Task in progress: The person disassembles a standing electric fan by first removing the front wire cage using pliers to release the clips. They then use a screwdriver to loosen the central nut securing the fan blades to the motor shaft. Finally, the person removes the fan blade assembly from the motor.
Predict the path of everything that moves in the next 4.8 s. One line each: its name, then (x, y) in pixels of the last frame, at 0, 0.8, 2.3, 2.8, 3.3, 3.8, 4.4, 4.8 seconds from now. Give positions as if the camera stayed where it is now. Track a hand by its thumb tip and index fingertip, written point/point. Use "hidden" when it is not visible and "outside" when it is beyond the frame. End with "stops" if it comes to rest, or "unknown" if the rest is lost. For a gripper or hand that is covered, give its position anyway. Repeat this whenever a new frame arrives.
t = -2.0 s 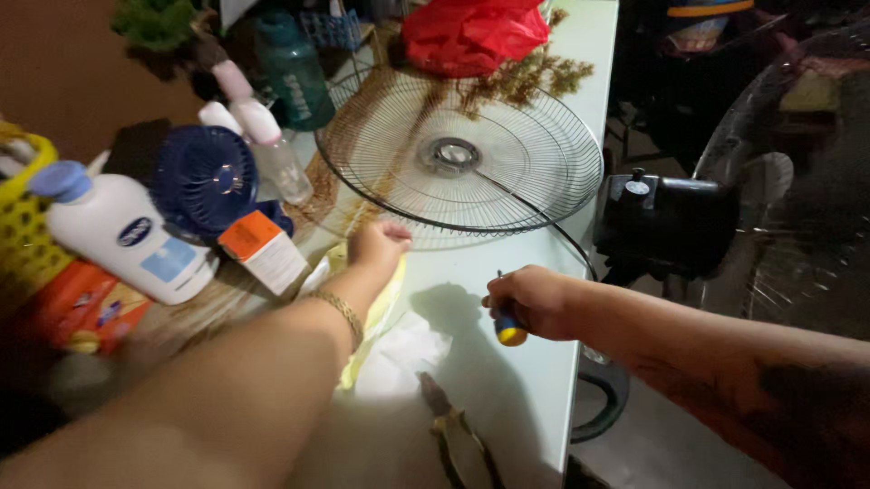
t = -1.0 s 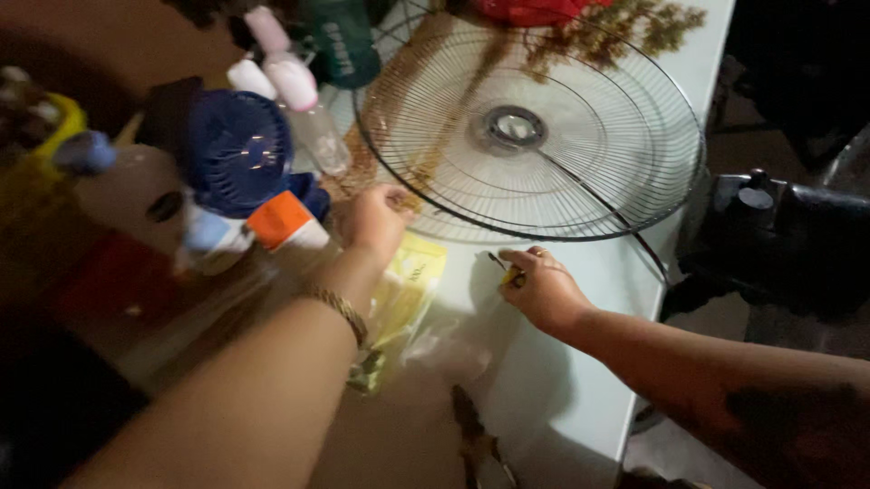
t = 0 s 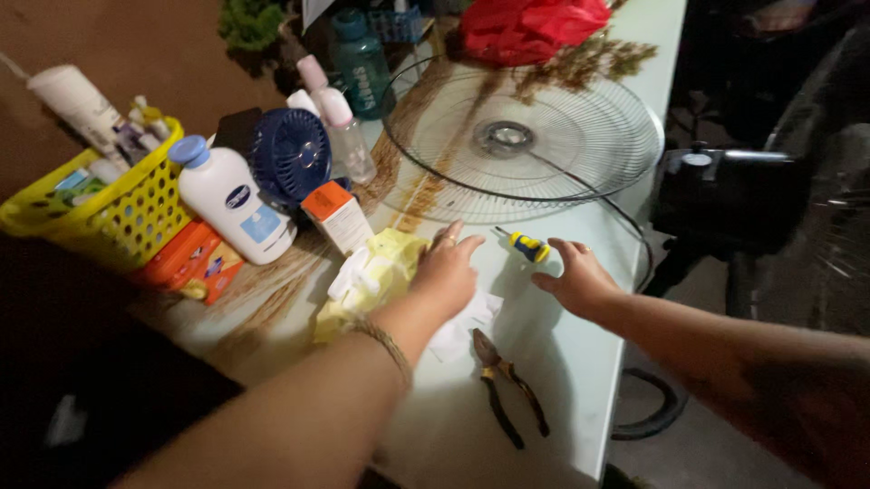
silver three-blade fan propeller: hidden (827, 271) (851, 227) (832, 225) (848, 228) (844, 229) (840, 235) (838, 234)
black standing fan with rear wire cage: (741, 194) (741, 194) (705, 215) (689, 211) (702, 211) stops
left hand: (471, 274)/(479, 243) outside (843, 260)/(810, 234) (836, 279)/(807, 257) (820, 264)/(790, 246) (806, 260)/(777, 247) (812, 266)/(785, 255) (823, 276)/(796, 266)
right hand: (534, 280)/(552, 238) outside (849, 248)/(825, 227) (823, 243)/(824, 224) (846, 242)/(841, 220) (858, 246)/(855, 227) (853, 250)/(848, 227) (852, 248)/(847, 228)

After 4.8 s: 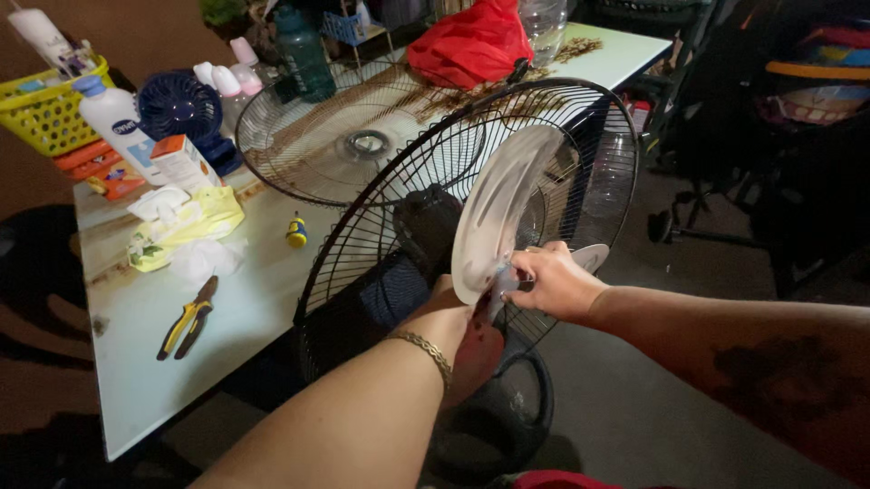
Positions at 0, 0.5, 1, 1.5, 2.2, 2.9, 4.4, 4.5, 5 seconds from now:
silver three-blade fan propeller: (500, 281) (500, 276) (505, 292) (513, 288) (509, 288) (510, 301) (496, 289) (503, 286) (507, 278)
left hand: (504, 323)/(504, 311) (502, 331)/(502, 320) (497, 311)/(500, 302) (513, 309)/(517, 301) (502, 306)/(503, 302) (502, 298)/(506, 289) (490, 270)/(503, 256) (492, 274)/(506, 258) (494, 272)/(512, 258)
right hand: (507, 299)/(517, 280) (521, 294)/(515, 269) (514, 312)/(520, 284) (483, 302)/(510, 275) (484, 303)/(508, 271) (492, 324)/(540, 302) (479, 300)/(505, 285) (480, 299)/(508, 287) (487, 288)/(508, 277)

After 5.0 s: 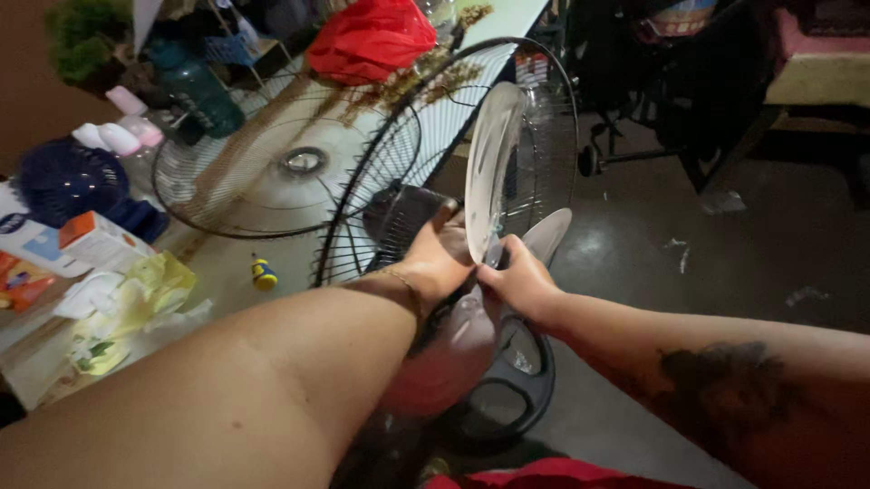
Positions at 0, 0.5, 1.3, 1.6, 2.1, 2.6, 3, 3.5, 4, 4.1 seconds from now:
pliers with yellow and black handles: (175, 403) (175, 403) (175, 403) (175, 403) (175, 403) (175, 403) (160, 353) (139, 355) (632, 215) (595, 187)
silver three-blade fan propeller: (491, 254) (501, 266) (503, 268) (490, 264) stops
black standing fan with rear wire cage: (406, 220) (416, 230) (417, 234) (403, 233) (380, 226) stops
left hand: (479, 252)/(491, 234) (474, 279)/(468, 266) (479, 275)/(474, 271) (475, 287)/(474, 284) (343, 331)/(381, 328) (120, 304)/(154, 304) (48, 370)/(75, 347) (61, 243)/(85, 227) (338, 341)/(324, 365) (378, 357)/(363, 371)
right hand: (479, 269)/(494, 252) (490, 282)/(509, 256) (485, 288)/(509, 264) (483, 286)/(500, 251) (452, 366)/(461, 346) (108, 412)/(150, 366) (140, 415)/(159, 348) (124, 362)/(147, 349) (624, 218)/(611, 196) (647, 201)/(612, 164)

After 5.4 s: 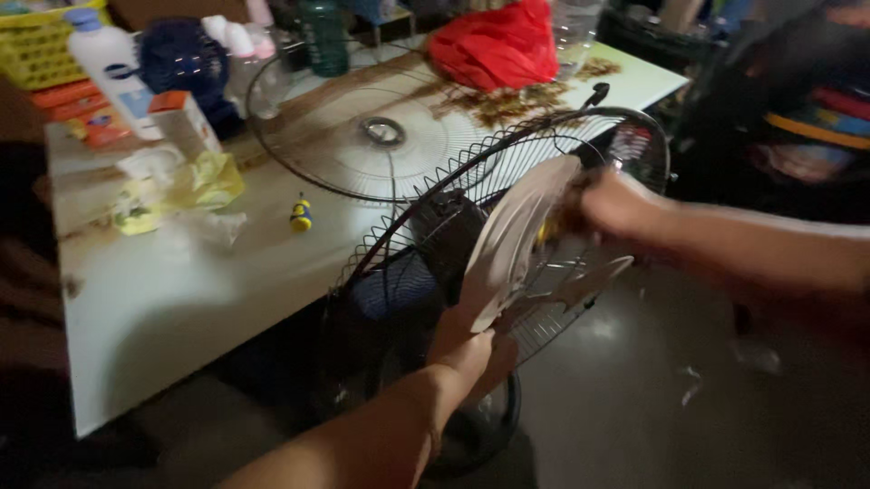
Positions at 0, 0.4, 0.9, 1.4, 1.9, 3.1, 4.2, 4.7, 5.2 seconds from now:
pliers with yellow and black handles: (555, 225) (543, 260) (549, 242) (548, 252) (572, 268) (566, 351) (569, 353) (554, 350) (549, 347)
silver three-blade fan propeller: (514, 299) (510, 305) (512, 304) (518, 291) (530, 277) (521, 298) (517, 298) (517, 294) (523, 292)
left hand: (501, 328)/(502, 304) (498, 326)/(496, 306) (498, 337)/(500, 307) (519, 332)/(522, 303) (514, 310)/(504, 298) (516, 307)/(508, 305) (517, 293)/(507, 288) (514, 288)/(505, 300) (515, 285)/(503, 302)
right hand: (556, 213)/(555, 226) (540, 241)/(541, 242) (545, 222)/(554, 230) (552, 228)/(564, 253) (590, 236)/(582, 252) (596, 344)/(585, 348) (602, 348)/(586, 348) (594, 351)/(576, 351) (584, 349)/(570, 350)

